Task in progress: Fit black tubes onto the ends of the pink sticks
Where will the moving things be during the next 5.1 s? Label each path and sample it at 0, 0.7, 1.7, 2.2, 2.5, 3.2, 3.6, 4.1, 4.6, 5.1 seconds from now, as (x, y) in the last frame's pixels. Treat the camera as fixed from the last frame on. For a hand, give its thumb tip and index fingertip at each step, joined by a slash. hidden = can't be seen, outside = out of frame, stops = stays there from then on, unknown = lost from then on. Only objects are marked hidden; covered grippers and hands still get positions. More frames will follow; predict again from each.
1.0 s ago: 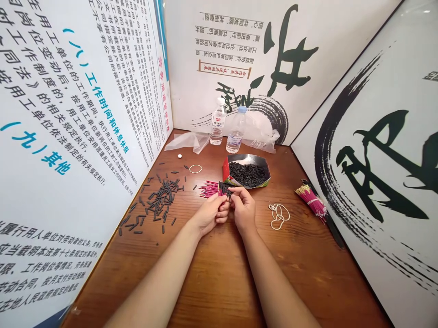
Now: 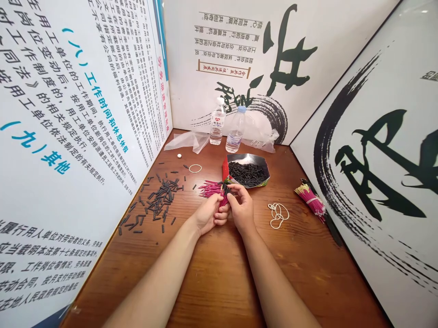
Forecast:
left hand: (225, 198)/(222, 207) (231, 198)/(227, 201) (227, 196)/(225, 201) (230, 198)/(224, 199) (229, 199)/(225, 199) (224, 196)/(227, 200) stops
right hand: (229, 194)/(227, 188) (229, 193)/(229, 186) (233, 194)/(231, 192) (235, 193)/(234, 194) (235, 193)/(233, 194) (227, 193)/(231, 184) (226, 193)/(231, 184) (226, 192)/(232, 183) (228, 192)/(228, 181) (230, 193)/(227, 183)

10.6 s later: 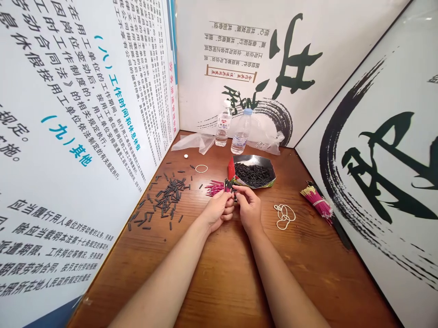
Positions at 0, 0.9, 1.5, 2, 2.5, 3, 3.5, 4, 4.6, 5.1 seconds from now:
right hand: (238, 193)/(232, 188) (247, 170)/(241, 170) (243, 174)/(243, 177) (245, 180)/(243, 182) (239, 193)/(236, 191) (243, 191)/(238, 188) (246, 190)/(240, 187) stops

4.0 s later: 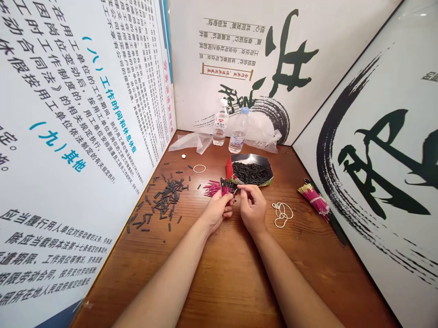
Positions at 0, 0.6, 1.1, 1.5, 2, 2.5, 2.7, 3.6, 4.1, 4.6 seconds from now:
right hand: (244, 190)/(237, 188) (246, 190)/(239, 189) (245, 190)/(239, 187) (239, 192)/(239, 187) (233, 194)/(235, 188) (233, 195)/(233, 190) (234, 195)/(233, 185) (232, 196)/(231, 186) stops

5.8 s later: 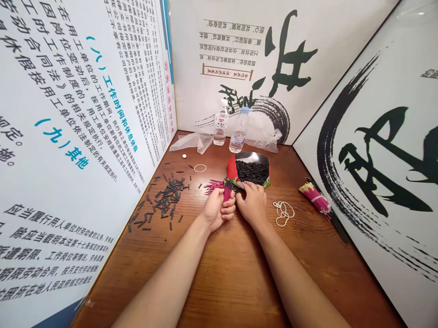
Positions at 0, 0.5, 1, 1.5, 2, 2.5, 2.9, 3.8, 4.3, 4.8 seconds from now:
left hand: (227, 190)/(232, 196) (232, 192)/(230, 197) (233, 193)/(227, 200) (233, 194)/(230, 197) (234, 193)/(232, 198) (229, 190)/(231, 197) (234, 193)/(229, 198) (243, 195)/(239, 195) stops
right hand: (240, 193)/(239, 184) (240, 193)/(239, 184) (240, 193)/(240, 184) (241, 193)/(242, 183) (241, 193)/(241, 183) (243, 191)/(243, 180) (247, 187)/(242, 179) (242, 190)/(233, 184) stops

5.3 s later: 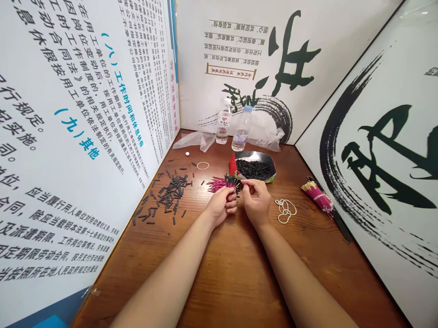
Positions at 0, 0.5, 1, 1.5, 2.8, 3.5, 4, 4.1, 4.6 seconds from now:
right hand: (247, 185)/(241, 183) (247, 185)/(242, 184) (248, 185)/(246, 184) (248, 186)/(246, 185) (238, 186)/(241, 181) (239, 187)/(239, 180) stops

